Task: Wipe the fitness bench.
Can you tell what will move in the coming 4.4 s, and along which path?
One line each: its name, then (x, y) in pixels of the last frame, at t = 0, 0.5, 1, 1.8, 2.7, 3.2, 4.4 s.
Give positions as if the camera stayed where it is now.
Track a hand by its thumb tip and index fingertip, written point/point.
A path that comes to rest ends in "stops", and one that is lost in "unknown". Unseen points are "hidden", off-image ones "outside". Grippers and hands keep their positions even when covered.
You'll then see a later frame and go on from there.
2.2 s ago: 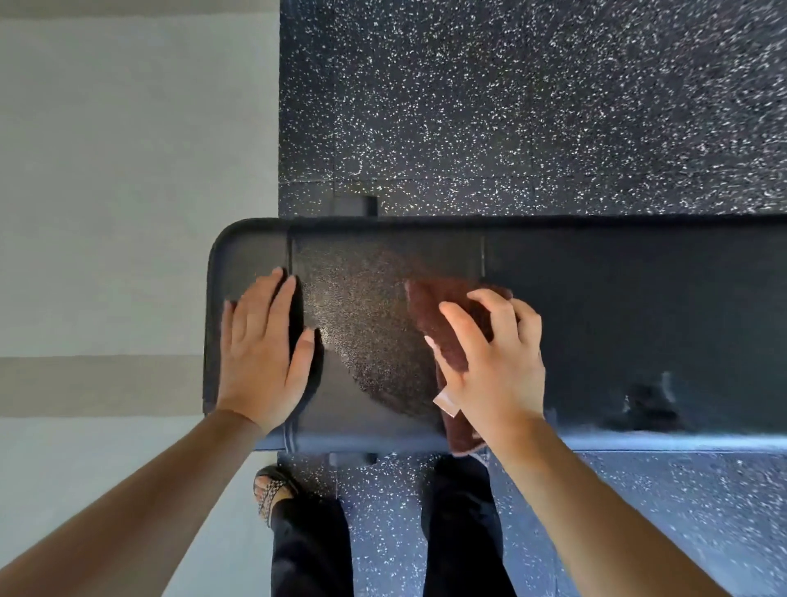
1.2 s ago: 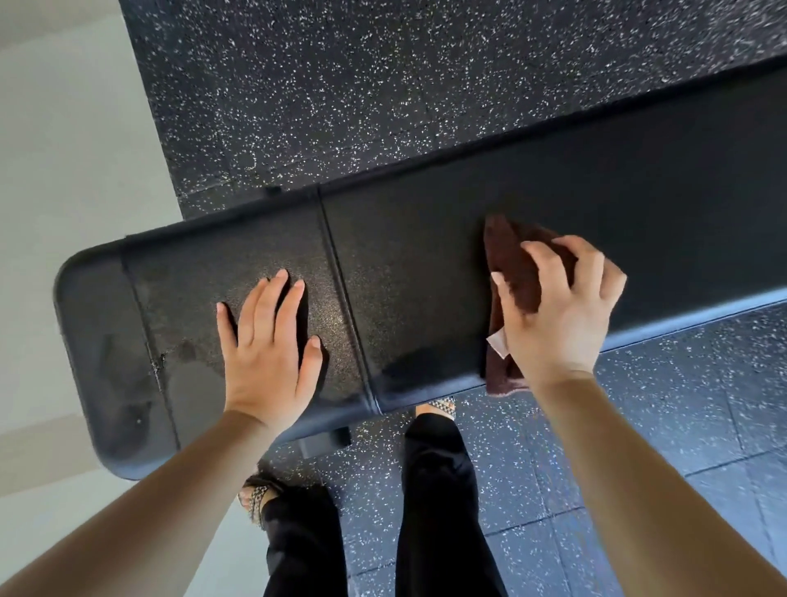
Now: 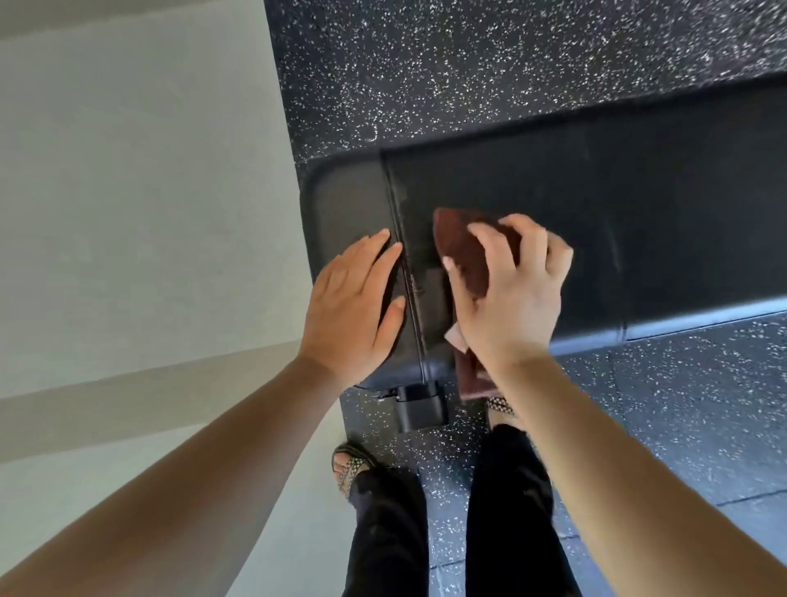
brown cleaning cloth: (476, 293) (459, 274) (430, 181) (365, 197) (525, 202) (530, 260) (407, 373)
left hand: (398, 293)/(392, 245) (378, 236)/(357, 193) (381, 237)/(358, 196) (341, 301)/(323, 255) (403, 178)/(410, 144) (474, 176)/(496, 160) (474, 246)/(508, 237)
right hand: (458, 253)/(477, 227) (437, 254)/(447, 220) (396, 147)/(405, 114) (320, 163)/(335, 129) (510, 170)/(529, 144) (523, 232)/(550, 210) (420, 354)/(464, 367)

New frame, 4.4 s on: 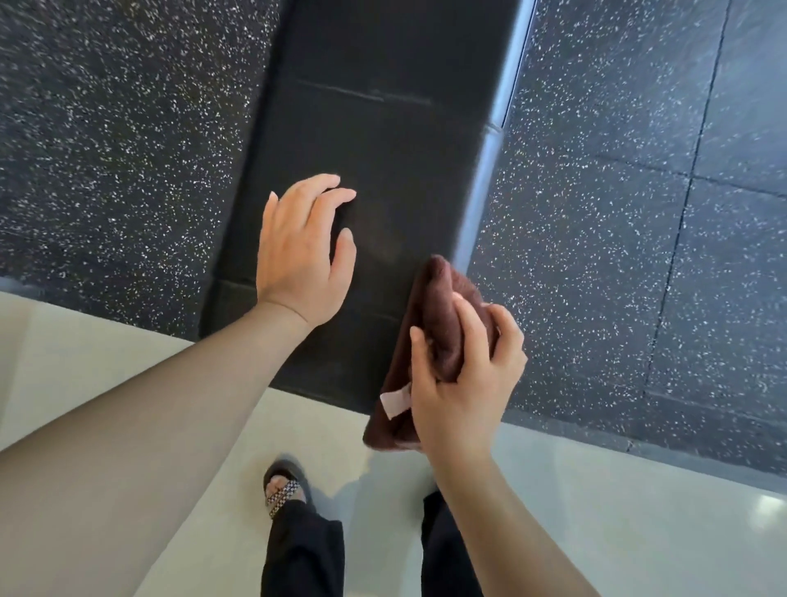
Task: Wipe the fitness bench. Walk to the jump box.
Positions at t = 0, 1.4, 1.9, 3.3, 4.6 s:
brown cleaning cloth: (430, 353) (271, 343) (131, 292) hidden hidden
left hand: (342, 230)/(349, 193) (164, 314)/(178, 277) outside/(16, 264) unknown
right hand: (418, 332)/(450, 296) (255, 341)/(252, 316) (115, 285)/(121, 255) unknown

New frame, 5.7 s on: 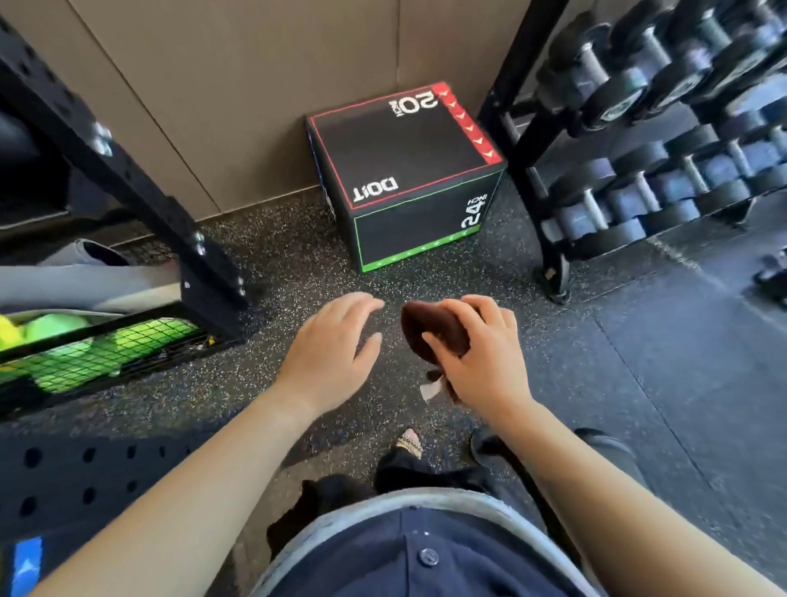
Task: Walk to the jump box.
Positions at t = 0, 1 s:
brown cleaning cloth: (438, 340) (443, 93)
left hand: (376, 332)/(380, 302) (406, 77)/(410, 71)
right hand: (429, 334)/(439, 306) (436, 89)/(446, 76)

